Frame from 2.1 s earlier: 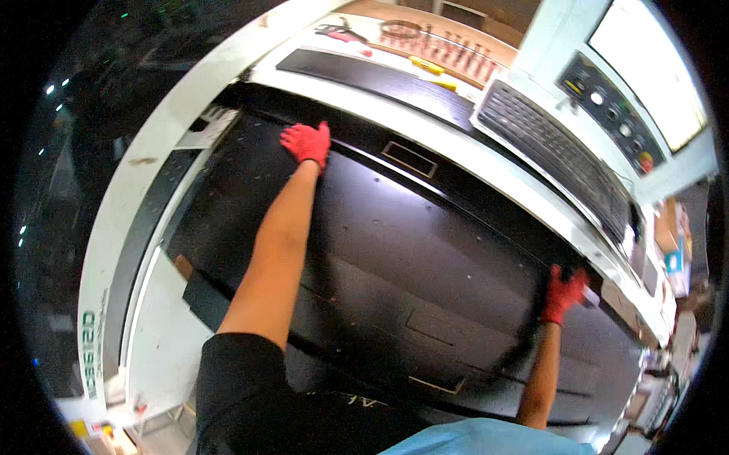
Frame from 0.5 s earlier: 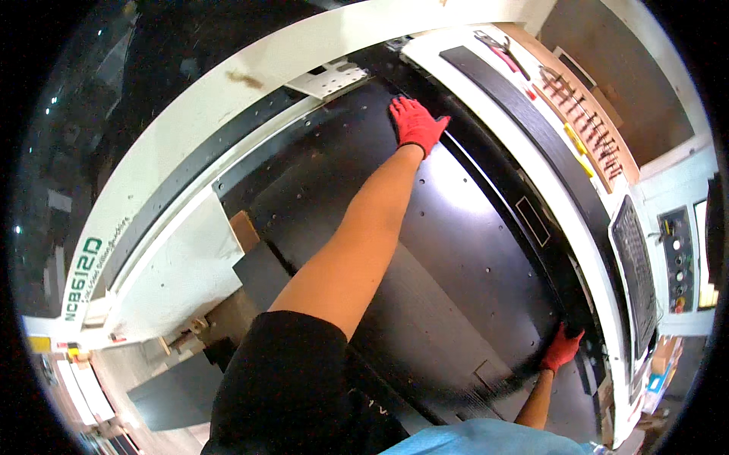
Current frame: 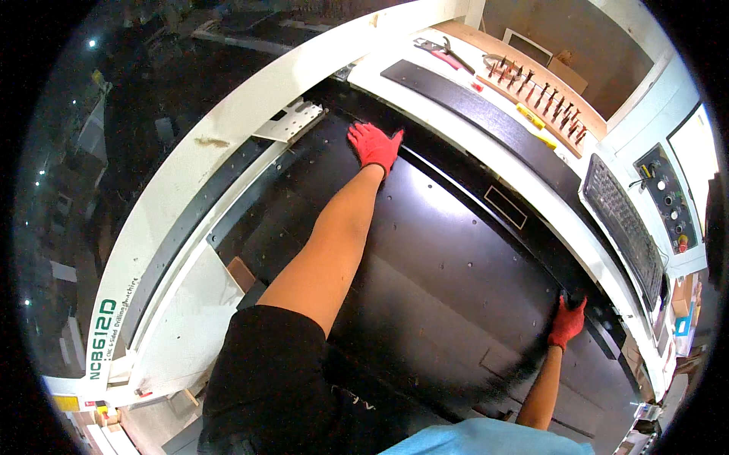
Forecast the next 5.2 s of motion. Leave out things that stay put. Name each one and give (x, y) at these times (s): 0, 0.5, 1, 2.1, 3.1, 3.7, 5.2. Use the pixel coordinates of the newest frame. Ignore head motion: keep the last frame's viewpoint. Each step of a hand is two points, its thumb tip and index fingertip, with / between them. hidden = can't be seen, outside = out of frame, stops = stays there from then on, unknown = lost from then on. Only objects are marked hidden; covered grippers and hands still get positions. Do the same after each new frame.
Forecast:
long black panel with rectangular cutout: (506, 206) (507, 207) (368, 106) stops
long black panel with rectangular cutout: (501, 364) (501, 364) (501, 364) (501, 364) (501, 364) (501, 364) (510, 342)
small black rectangular offcut: hidden hidden hidden (495, 371) outside hidden hidden
left hand: (401, 132)/(363, 123) (401, 130)/(362, 120) (408, 132)/(369, 123) (442, 268)/(442, 222) (447, 252)/(442, 222) (454, 261)/(453, 232) (484, 329)/(506, 324)
right hand: (562, 298)/(586, 297) (562, 299)/(587, 298) (563, 304)/(582, 301) (478, 358)/(500, 344) outside outside outside/(476, 454)

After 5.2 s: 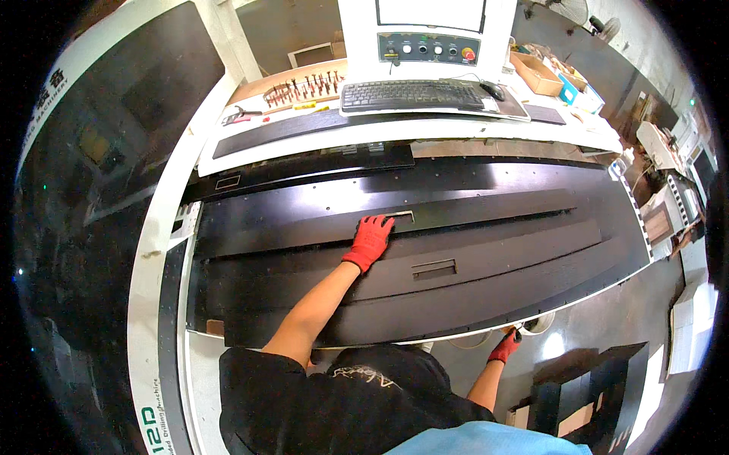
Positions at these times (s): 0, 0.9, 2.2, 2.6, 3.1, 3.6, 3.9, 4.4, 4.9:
long black panel with rectangular cutout: (394, 220) (398, 222) (394, 221) (393, 219) (430, 235) (443, 262) (449, 274) (441, 269) (442, 258)
yellow air blow gun: (516, 330) (573, 357) (435, 326) (581, 359) (548, 396) (530, 345) (508, 336) (503, 332) (503, 332)
left hand: (386, 235)/(394, 218) (388, 237)/(395, 222) (384, 221)/(383, 200) (388, 218)/(385, 200) (416, 236)/(412, 216) (427, 268)/(433, 238) (434, 273)/(440, 253) (422, 264)/(428, 254) (418, 264)/(417, 244)
right hand: (517, 328)/(516, 328) (582, 344)/(579, 334) (435, 331)/(446, 320) (585, 358)/(583, 349) (557, 406)/(546, 386) (530, 345)/(537, 342) (505, 334)/(513, 331) (485, 278)/(503, 254) (455, 254)/(460, 228)

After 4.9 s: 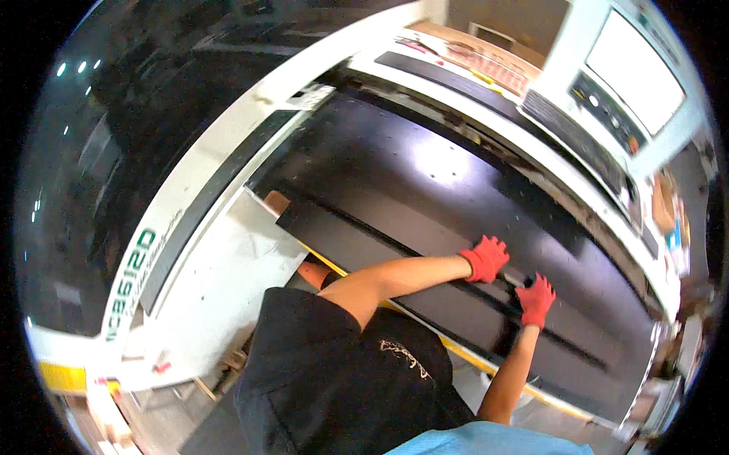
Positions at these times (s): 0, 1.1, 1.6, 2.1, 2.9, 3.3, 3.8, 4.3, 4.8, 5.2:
left hand: (487, 273)/(498, 257) (361, 223)/(404, 196) (361, 226)/(402, 196) (354, 222)/(393, 193) (368, 225)/(404, 192) (370, 229)/(402, 195) (378, 229)/(407, 196) (375, 226)/(406, 193) (376, 224)/(406, 195) (362, 225)/(397, 193)

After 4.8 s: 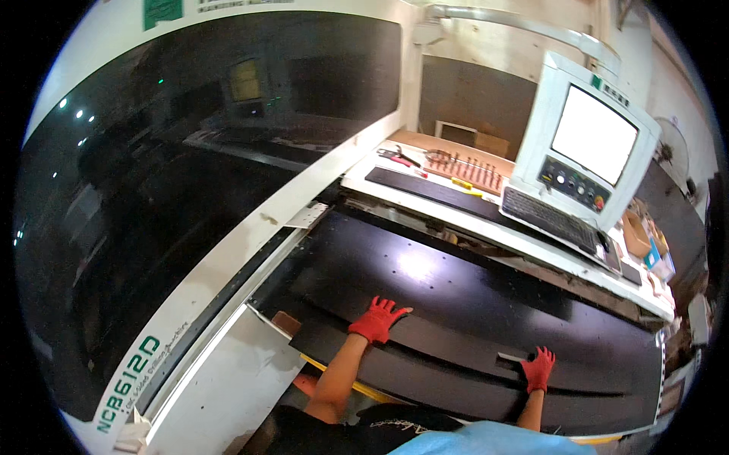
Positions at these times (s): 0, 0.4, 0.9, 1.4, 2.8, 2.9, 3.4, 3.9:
left hand: (385, 336)/(411, 307) (371, 339)/(402, 306) (454, 366)/(485, 331) (461, 376)/(495, 348) stops

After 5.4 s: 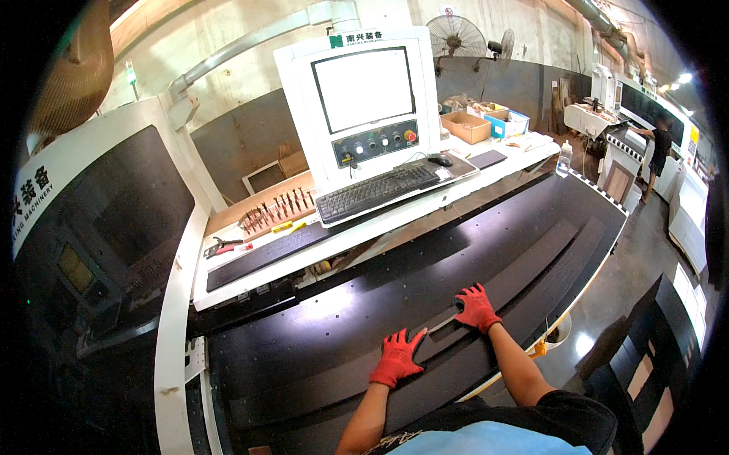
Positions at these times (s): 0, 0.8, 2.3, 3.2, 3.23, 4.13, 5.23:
right hand: (455, 317)/(455, 296) (453, 317)/(454, 296) (453, 317)/(455, 297) (453, 317)/(454, 296) (453, 317)/(454, 296) (451, 318)/(452, 298) (529, 340)/(514, 308)

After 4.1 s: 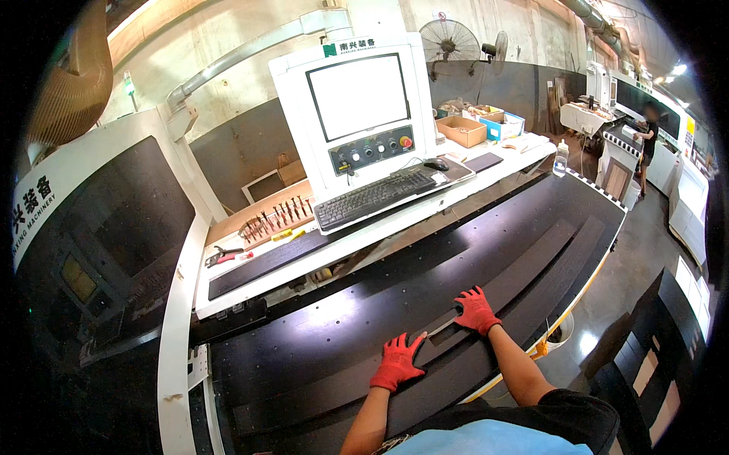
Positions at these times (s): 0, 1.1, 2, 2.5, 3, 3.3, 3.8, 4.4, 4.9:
long black panel with rectangular cutout: (443, 332) (443, 332) (443, 332) (443, 332) (443, 332) (443, 332) (452, 325) (452, 317) (451, 315)
long plain black panel: (453, 371) (459, 378) (454, 381) (442, 390) (454, 383) (468, 368) (479, 361) (483, 357) (483, 357)
right hand: (454, 320)/(454, 300) (532, 340)/(516, 309) (528, 349)/(507, 317) (531, 350)/(509, 316) (527, 355)/(504, 322) (517, 359)/(493, 330) (514, 358)/(488, 328) (521, 355)/(491, 326) (519, 352)/(497, 321)

